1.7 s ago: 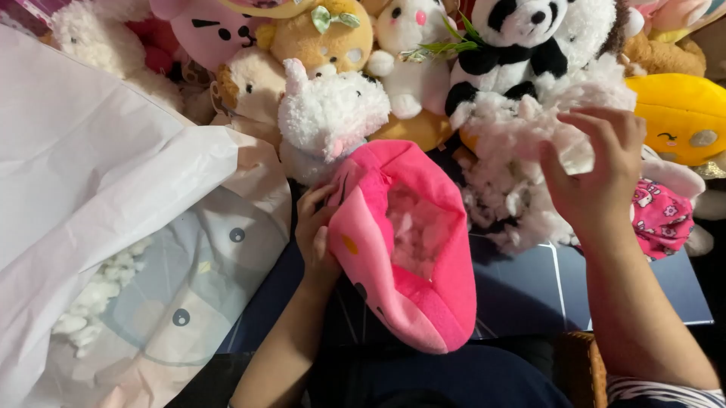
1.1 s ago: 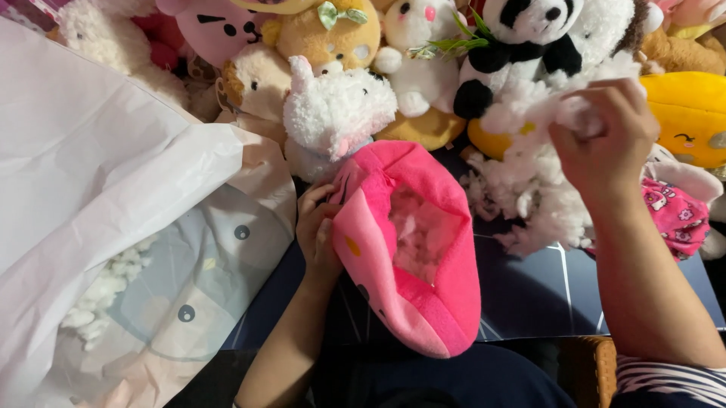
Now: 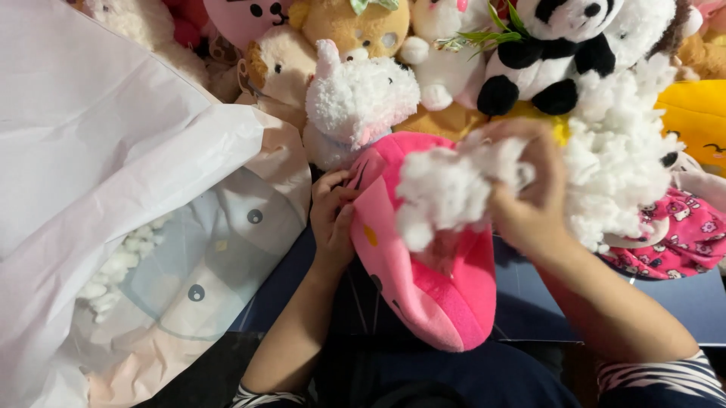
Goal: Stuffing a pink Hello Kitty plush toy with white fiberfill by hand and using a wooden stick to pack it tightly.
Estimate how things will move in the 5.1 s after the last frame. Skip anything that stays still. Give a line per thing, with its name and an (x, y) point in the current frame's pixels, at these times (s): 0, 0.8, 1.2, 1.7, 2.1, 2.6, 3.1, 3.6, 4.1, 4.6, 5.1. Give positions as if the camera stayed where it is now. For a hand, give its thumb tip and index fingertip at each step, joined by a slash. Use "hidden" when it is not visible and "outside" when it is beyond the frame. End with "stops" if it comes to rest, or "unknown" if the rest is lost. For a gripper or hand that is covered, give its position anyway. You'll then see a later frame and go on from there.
pink Hello Kitty plush: (420, 249) (431, 243) (435, 244) (429, 240) (428, 241) (422, 240) (434, 220) (449, 225) (416, 232) (423, 233) (426, 235)
clump of white fiberfill: (456, 187) (449, 200) (457, 192) (450, 188) (433, 206) (419, 205) hidden hidden hidden hidden hidden
left hand: (353, 208)/(365, 198) (412, 244)/(389, 232) (386, 230)/(380, 250) (374, 230)/(379, 253) (368, 236)/(373, 254) (367, 239)/(381, 245) (487, 278)/(480, 282) (426, 223)/(417, 174) (436, 238)/(427, 180) (452, 242)/(439, 183) (465, 259)/(450, 218)
right hand: (502, 186)/(499, 134) (440, 218)/(441, 202) (403, 241)/(418, 236) (419, 261)/(416, 233) (473, 188)/(466, 138) (408, 268)/(396, 259) (407, 249)/(397, 238) (455, 233)/(450, 225) (444, 231)/(439, 220) (465, 230)/(462, 217) (504, 215)/(504, 192)

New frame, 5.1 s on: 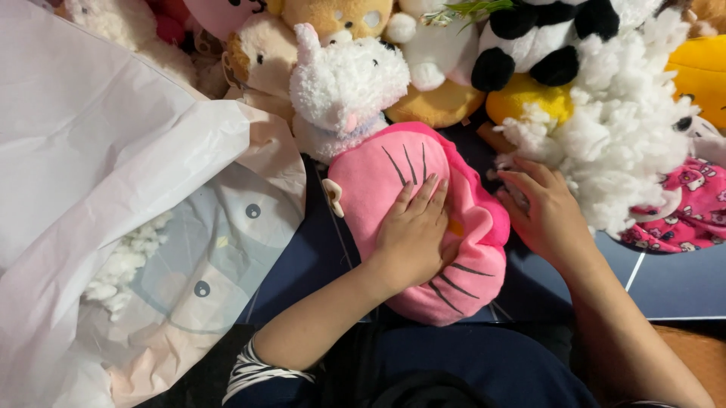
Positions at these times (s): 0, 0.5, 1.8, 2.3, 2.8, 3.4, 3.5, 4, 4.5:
clump of white fiberfill: (584, 187) (584, 187) (469, 159) (450, 176) (462, 198) hidden hidden hidden hidden
clump of white fiberfill: hidden hidden (530, 155) (530, 155) (507, 159) (458, 179) hidden hidden hidden
left hand: (459, 244)/(444, 202) (441, 240)/(441, 195) (442, 207)/(439, 190) (426, 193)/(429, 195) (427, 198)/(429, 193) (433, 193)/(431, 187) (428, 185)/(425, 182) (465, 169)/(467, 167) (425, 224)/(426, 188)
right hand: (499, 196)/(498, 172) (553, 218)/(580, 142) (472, 162)/(478, 144) (430, 227)/(426, 201) (488, 168)/(499, 135) (465, 206)/(446, 190) (467, 201)/(433, 186) (445, 247)/(440, 232) (465, 233)/(471, 215)

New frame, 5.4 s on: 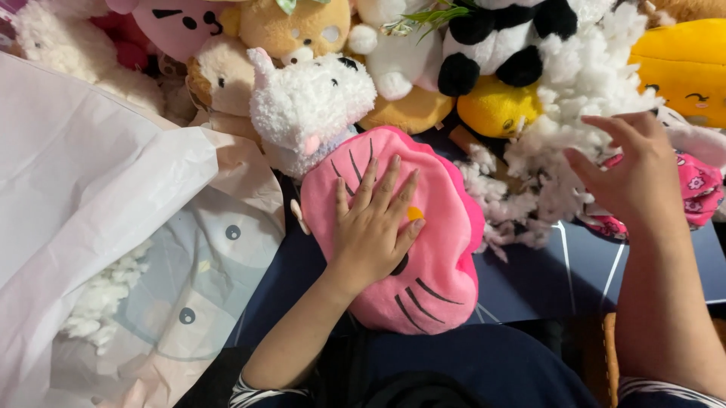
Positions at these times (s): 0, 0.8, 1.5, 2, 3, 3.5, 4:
clump of white fiberfill: (558, 159) (594, 144) (518, 153) (412, 170) (421, 177) (426, 181) hidden
left hand: (423, 221)/(415, 173) (415, 224)/(407, 181) (397, 216)/(396, 202) (408, 229)/(416, 206) (408, 233)/(406, 185) (407, 219)/(399, 176) (349, 205)/(361, 201)
right hand: (570, 155)/(587, 120) (646, 133)/(671, 114) (555, 129)/(558, 125) (388, 213)/(398, 204) (386, 211)/(375, 199) (474, 194)/(459, 175) (476, 254)/(470, 212)

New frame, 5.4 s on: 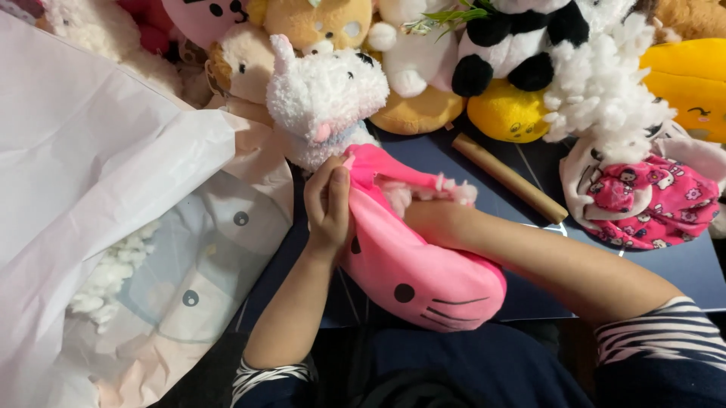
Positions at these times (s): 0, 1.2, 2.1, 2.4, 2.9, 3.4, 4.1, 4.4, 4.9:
pink Hello Kitty plush: (414, 244) (429, 210) (408, 206) (415, 198) (441, 198) (435, 194) (429, 226) (431, 226) (438, 237)
brown tube-shaped stick: (509, 178) (509, 178) (554, 161) (564, 179) (564, 165) (507, 157) (429, 182) (543, 189) (488, 170)
clump of white fiberfill: (425, 195) (399, 198) hidden hidden hidden hidden hidden hidden hidden
left hand: (339, 166)/(351, 190) (345, 189)/(357, 192) (331, 193)/(318, 153) (339, 201)/(331, 177) (354, 193)/(353, 162) (351, 204)/(347, 156) (356, 220)/(367, 179) (349, 211)/(357, 177) (351, 218)/(361, 181)
right hand: (403, 219)/(413, 219) (410, 223)/(447, 221) (618, 196)/(608, 181) (630, 194)/(593, 199) (587, 165)/(599, 138) (517, 159)/(519, 132) (433, 196)/(427, 169) (633, 192)/(631, 158) (512, 160)/(520, 147)

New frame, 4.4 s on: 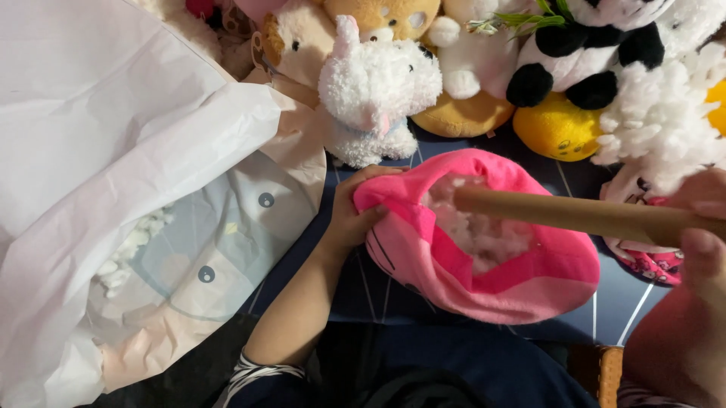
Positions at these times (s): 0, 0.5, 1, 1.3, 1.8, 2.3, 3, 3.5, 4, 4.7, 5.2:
pink Hello Kitty plush: (476, 238) (483, 250) (472, 233) (480, 213) (487, 223) (473, 229) (472, 236) (466, 235) (512, 245) (476, 221) (457, 227)
brown tube-shaped stick: (590, 215) (539, 188) (540, 251) (481, 240) (563, 216) (501, 211) (578, 199) (641, 197) (622, 208) (558, 259) (519, 277)
left hand: (392, 210)/(402, 176) (393, 218)/(406, 181) (388, 197)/(394, 169) (401, 205)/(396, 150) (396, 197)/(396, 169) (397, 192)/(396, 194) (362, 186)/(365, 189) (367, 183)/(366, 174) (478, 141)/(474, 118) (488, 252)/(509, 214) (467, 258)/(472, 197)
right hand: (687, 232)/(690, 198) (568, 182)/(578, 170) (554, 260)/(582, 246) (475, 251)/(483, 233) (602, 229)/(628, 218) (492, 218)/(500, 196) (539, 201)/(559, 190) (640, 179)/(667, 151) (656, 180)/(677, 182) (565, 270)/(556, 249) (527, 293)/(508, 267)

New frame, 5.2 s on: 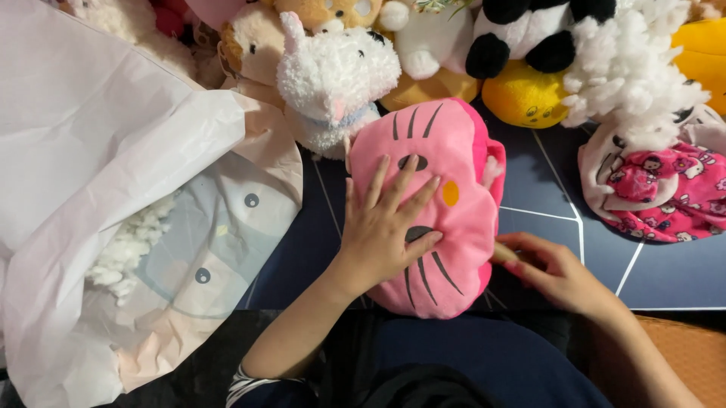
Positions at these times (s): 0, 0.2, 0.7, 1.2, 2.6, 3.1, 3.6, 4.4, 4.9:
pink Hello Kitty plush: (429, 209) (428, 207) (431, 209) (424, 208) (442, 211) (446, 209) (445, 214) (436, 203) (439, 205)
brown tube-shaped stick: (506, 253) (531, 237) (536, 225) (494, 214) hidden (551, 182) (515, 159) (547, 203) (534, 205)
left hand: (443, 238)/(438, 177) (441, 233)/(439, 174) (445, 236)/(447, 178) (453, 238)/(455, 183) (456, 198)/(459, 138) (457, 192)/(451, 131) (458, 208)/(478, 162) (390, 202)/(360, 158) (417, 203)/(371, 147)
right hand: (515, 267)/(495, 244) (551, 246)/(538, 226) (546, 236)/(535, 213) (468, 217)/(469, 215) (477, 181)/(475, 174) (567, 196)/(560, 172) (500, 162)/(496, 144) (567, 211)/(562, 198) (535, 215)/(523, 198)

